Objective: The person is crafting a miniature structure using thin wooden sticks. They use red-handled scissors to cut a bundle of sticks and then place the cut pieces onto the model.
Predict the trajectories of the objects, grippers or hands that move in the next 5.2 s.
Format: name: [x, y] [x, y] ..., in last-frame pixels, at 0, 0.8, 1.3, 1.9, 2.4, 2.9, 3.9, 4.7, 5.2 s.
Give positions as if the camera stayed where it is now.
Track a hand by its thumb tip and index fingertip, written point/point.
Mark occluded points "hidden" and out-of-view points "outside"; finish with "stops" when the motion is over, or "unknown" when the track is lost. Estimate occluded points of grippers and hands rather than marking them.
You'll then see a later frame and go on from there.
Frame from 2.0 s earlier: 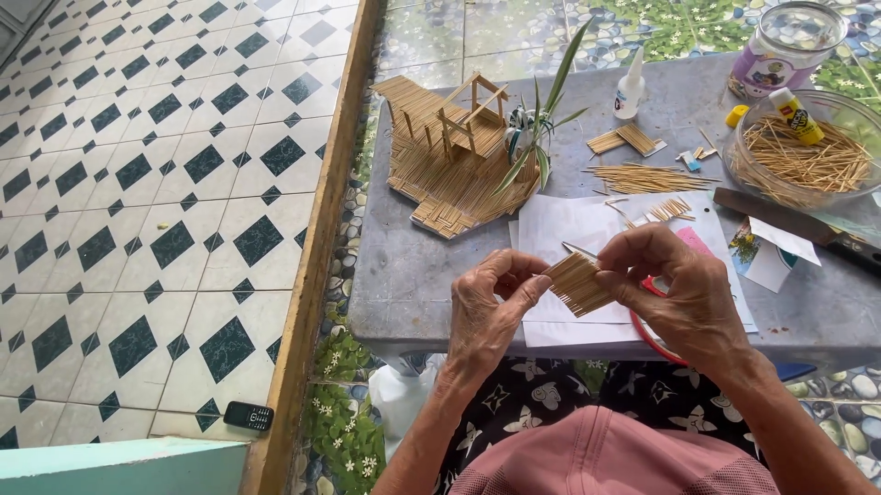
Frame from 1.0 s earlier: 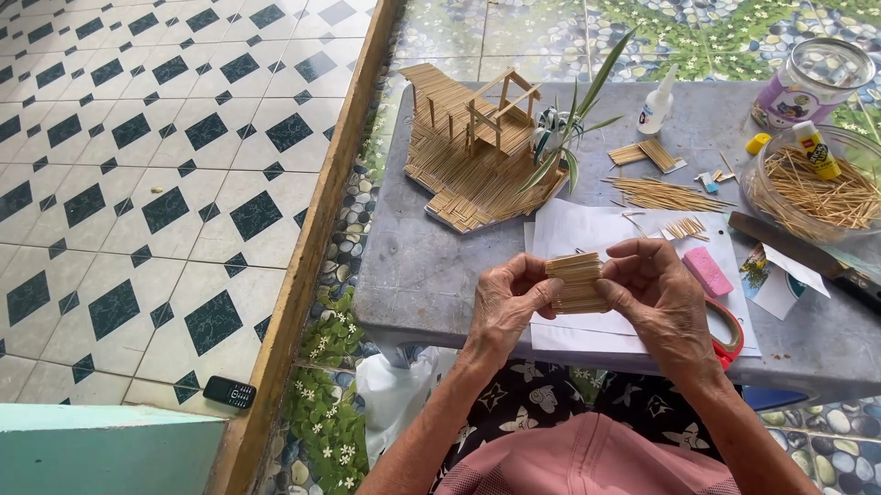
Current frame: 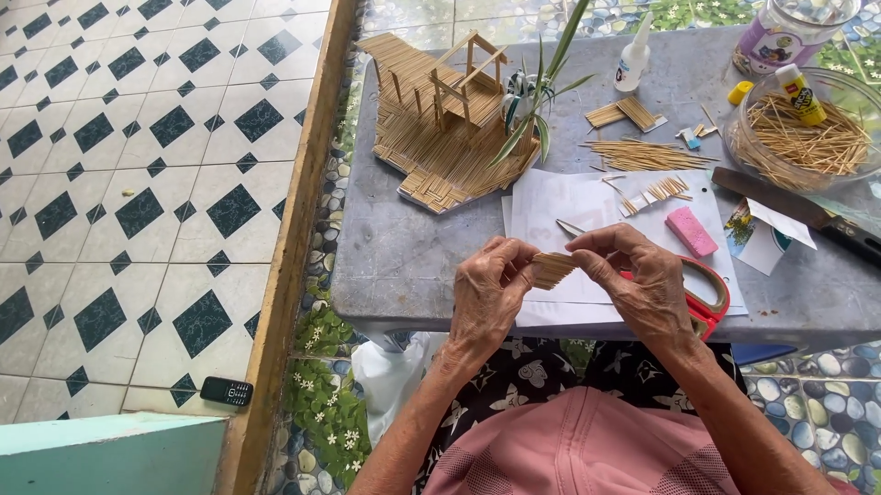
square panel of wooden sticks: [551, 268] [562, 266] [569, 269] [571, 263] [583, 274] [556, 269] [504, 246] [510, 251] [524, 256]
red-handled scissors: [674, 282] [674, 282] [674, 282] [674, 282] [674, 282] [674, 282] [664, 291] [635, 310] [634, 310]
left hand: [543, 261]/[539, 263] [553, 264]/[553, 264] [558, 261]/[561, 260] [573, 269]/[574, 269] [593, 277]/[584, 252] [569, 266]/[558, 268] [516, 247]/[511, 240] [521, 249]/[518, 243] [535, 256]/[534, 248]
right hand: [572, 254]/[575, 243] [576, 268]/[573, 268] [581, 270]/[578, 270] [588, 275]/[583, 271] [616, 280]/[614, 274] [705, 246]/[705, 231] [657, 337]/[665, 294] [627, 359]/[634, 306] [623, 360]/[630, 306]

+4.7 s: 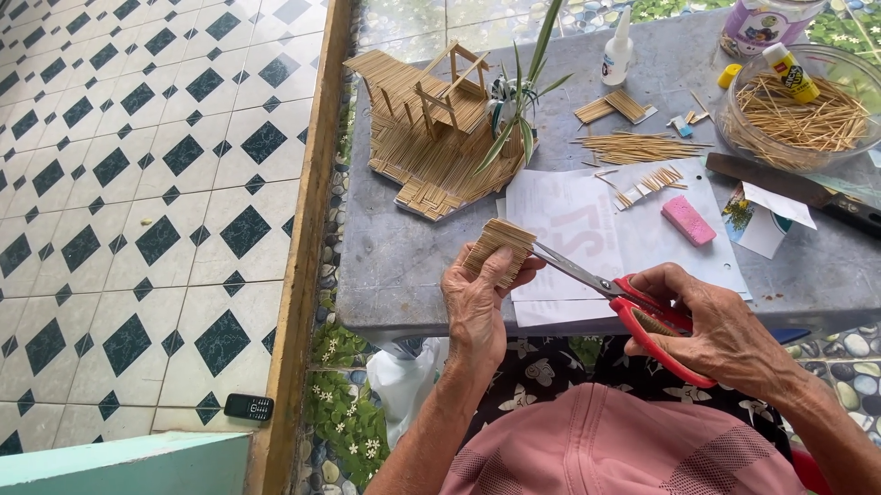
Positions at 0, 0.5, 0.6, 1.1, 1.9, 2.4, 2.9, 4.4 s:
square panel of wooden sticks: [500, 252] [514, 256] [517, 255] [519, 256] [519, 255] [517, 255] [516, 256] [495, 251]
left hand: [509, 249]/[508, 243] [524, 255]/[523, 246] [527, 256]/[528, 246] [529, 257]/[530, 248] [531, 255]/[528, 252] [534, 256]/[535, 246] [535, 254]/[535, 244] [503, 247]/[510, 241]

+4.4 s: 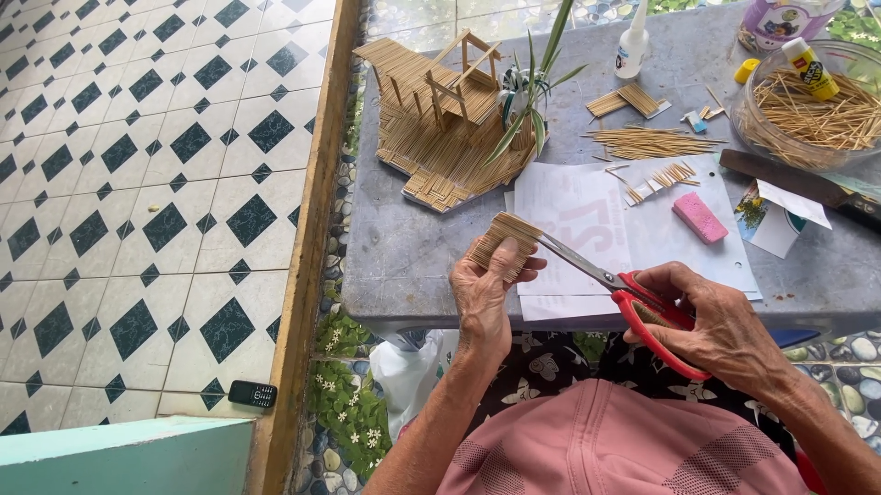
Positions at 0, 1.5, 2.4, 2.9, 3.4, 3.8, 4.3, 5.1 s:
square panel of wooden sticks: [504, 243] [489, 231] [510, 238] [515, 240] [530, 245] stops
left hand: [513, 239]/[520, 235] [510, 242]/[512, 229] [535, 249]/[535, 233] [541, 251]/[540, 240] [562, 260]/[560, 245] [565, 260]/[564, 248] stops
right hand: [631, 335]/[633, 288] [640, 323]/[655, 278] [634, 333]/[645, 285] [634, 329]/[645, 283] [629, 334]/[645, 286] [627, 332]/[650, 295] stops

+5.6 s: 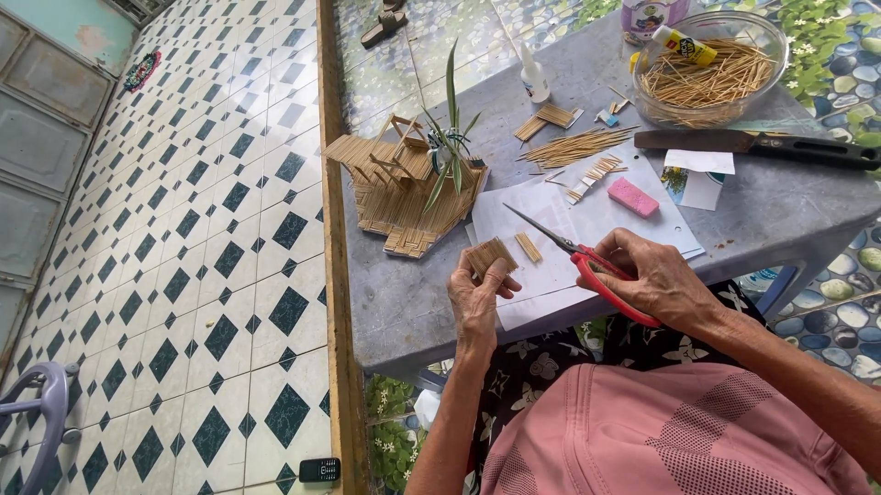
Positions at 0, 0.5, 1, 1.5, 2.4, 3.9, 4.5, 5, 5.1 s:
square panel of wooden sticks: [491, 258] [555, 189] [563, 142] stops
narrow strip of wooden sticks: [529, 247] [529, 247] hidden hidden [520, 258] [545, 267] [411, 278] [438, 281] [438, 281]
red-handled scissors: [585, 260] [630, 210] [630, 210] [624, 225] [603, 237] [613, 236] [607, 279] [602, 287] [605, 287]
left hand: [503, 257]/[498, 244] [558, 195]/[556, 177] [550, 197]/[547, 168] [512, 260]/[544, 238] [520, 256]/[527, 247] [578, 277]/[578, 275] [489, 272]/[491, 264] [497, 283]/[493, 276] [496, 283]/[493, 276]
right hand: [582, 281]/[594, 263] [620, 230]/[635, 213] [618, 231]/[635, 217] [613, 245]/[633, 229] [601, 249]/[610, 235] [595, 280]/[609, 244] [612, 336]/[610, 250] [612, 350]/[606, 262] [613, 357]/[610, 263]

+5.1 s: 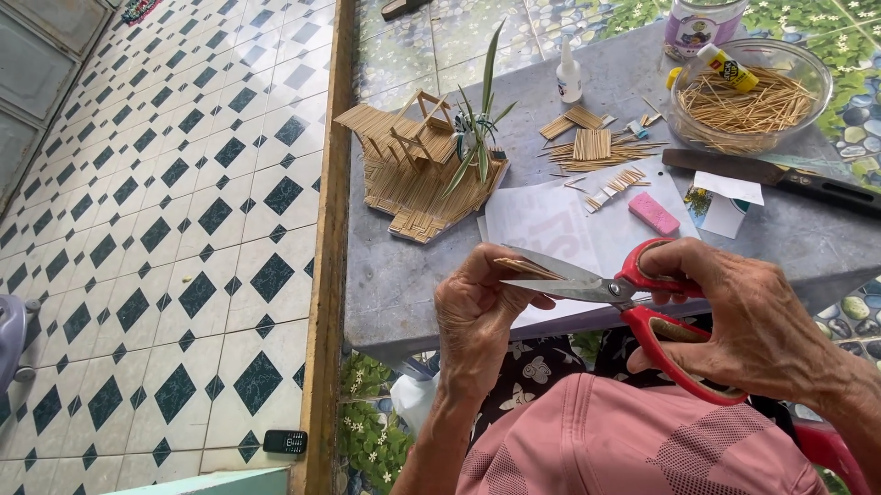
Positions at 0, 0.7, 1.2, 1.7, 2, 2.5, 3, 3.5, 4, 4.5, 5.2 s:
narrow strip of wooden sticks: [524, 267] [524, 274] [522, 278] [526, 278] [536, 281] [572, 287] [602, 304] [603, 297] [599, 290] [601, 308] [436, 208]
red-handled scissors: [636, 298] [646, 309] [643, 307] [647, 308] [661, 295] [671, 278] [676, 272] [672, 282] [675, 273] [649, 278] [566, 262]
left hand: [534, 279]/[528, 270] [544, 287]/[537, 285] [544, 291]/[534, 288] [544, 289]/[543, 288] [546, 286]/[531, 290] [571, 304]/[573, 302] [587, 312]/[589, 313] [600, 297]/[595, 297] [597, 291]/[595, 292] [623, 313]/[622, 302] [440, 210]/[442, 208]
right hand: [634, 371]/[646, 274] [632, 370]/[670, 289] [632, 373]/[654, 293] [628, 365]/[666, 303] [638, 341]/[660, 299] [644, 322]/[667, 281] [638, 313]/[665, 271] [638, 315]/[663, 274] [635, 310]/[667, 268] [631, 314]/[658, 269] [570, 276]/[571, 251]

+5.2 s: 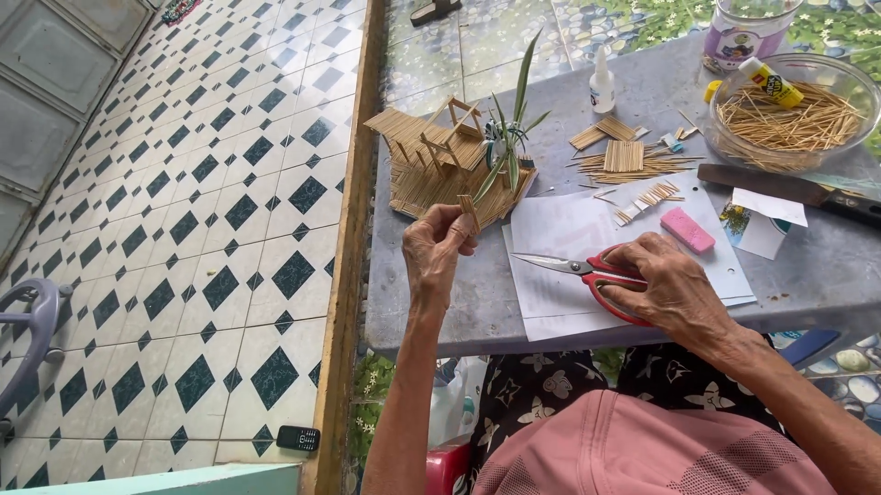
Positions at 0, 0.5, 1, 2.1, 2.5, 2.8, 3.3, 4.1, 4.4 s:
narrow strip of wooden sticks: [467, 213] [454, 174] [461, 107] [498, 194] [485, 201] [476, 165] [449, 191] [437, 118] [470, 88]
left hand: [471, 215]/[472, 214] [452, 181]/[447, 187] [453, 115]/[448, 120] [492, 194]/[483, 198] [462, 175]/[455, 173] [432, 108]/[434, 107] [442, 138]/[440, 146] [435, 119]/[435, 117] [462, 97]/[471, 92]
right hand: [600, 288]/[602, 263] [600, 272]/[601, 256] [491, 313]/[490, 316] [497, 213]/[498, 208] [480, 210]/[485, 221] [472, 173]/[473, 181] [453, 197]/[454, 207] [456, 202]/[453, 202] [459, 203]/[456, 204]

